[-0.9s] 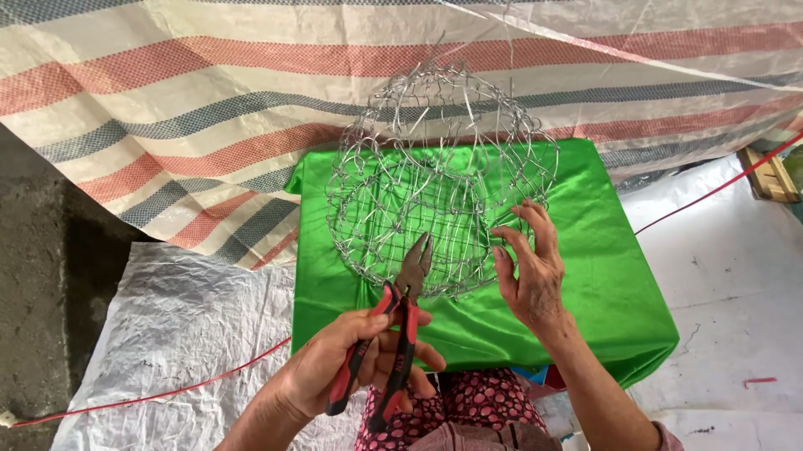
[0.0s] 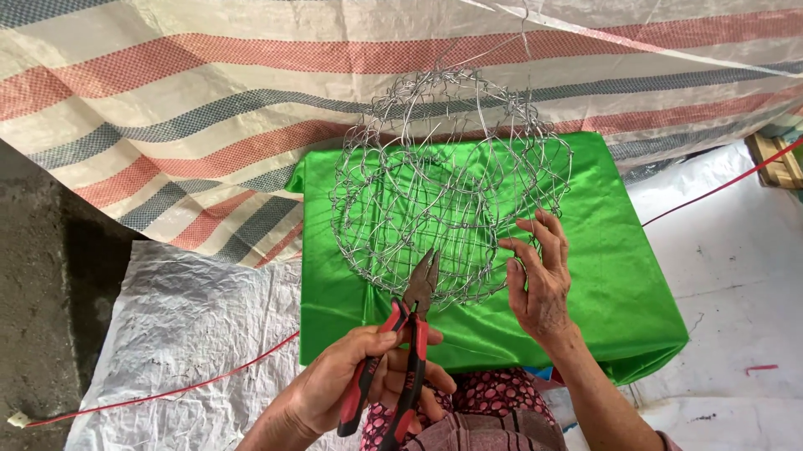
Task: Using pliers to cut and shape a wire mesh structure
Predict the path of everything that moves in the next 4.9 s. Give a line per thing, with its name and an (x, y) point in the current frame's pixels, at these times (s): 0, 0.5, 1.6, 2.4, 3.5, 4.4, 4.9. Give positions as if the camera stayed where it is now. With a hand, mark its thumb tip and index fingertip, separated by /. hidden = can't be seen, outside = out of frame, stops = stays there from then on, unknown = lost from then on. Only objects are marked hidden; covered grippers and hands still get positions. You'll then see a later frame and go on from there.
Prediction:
red and black pliers: (406, 328) (411, 329) (409, 320) (452, 321) (483, 312) (491, 318) (502, 315)
left hand: (399, 335)/(439, 344) (406, 334)/(443, 342) (407, 319)/(426, 340) (445, 319)/(485, 320) (475, 318)/(483, 375) (486, 324)/(526, 307) (492, 326)/(524, 317)
right hand: (517, 255)/(501, 245) (515, 258)/(502, 248) (515, 259)/(501, 251) (506, 376)/(487, 364) (503, 347)/(476, 340) (517, 340)/(496, 337) (544, 328)/(521, 337)

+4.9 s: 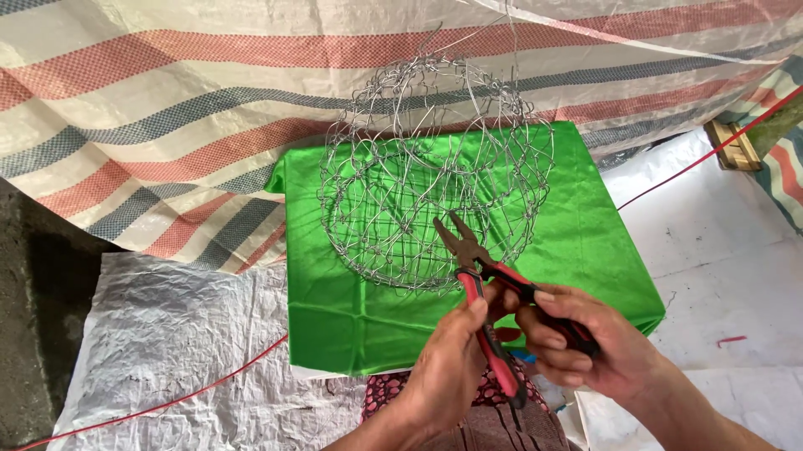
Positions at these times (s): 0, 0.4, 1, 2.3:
red and black pliers: (492, 291) (485, 296) (489, 286) (500, 274)
left hand: (483, 301)/(513, 291) (491, 305)/(506, 289) (479, 290)/(523, 280) (500, 277)/(504, 275)
right hand: (533, 299)/(512, 311) (508, 320)/(487, 282) (529, 298)/(506, 284) (511, 325)/(492, 281)

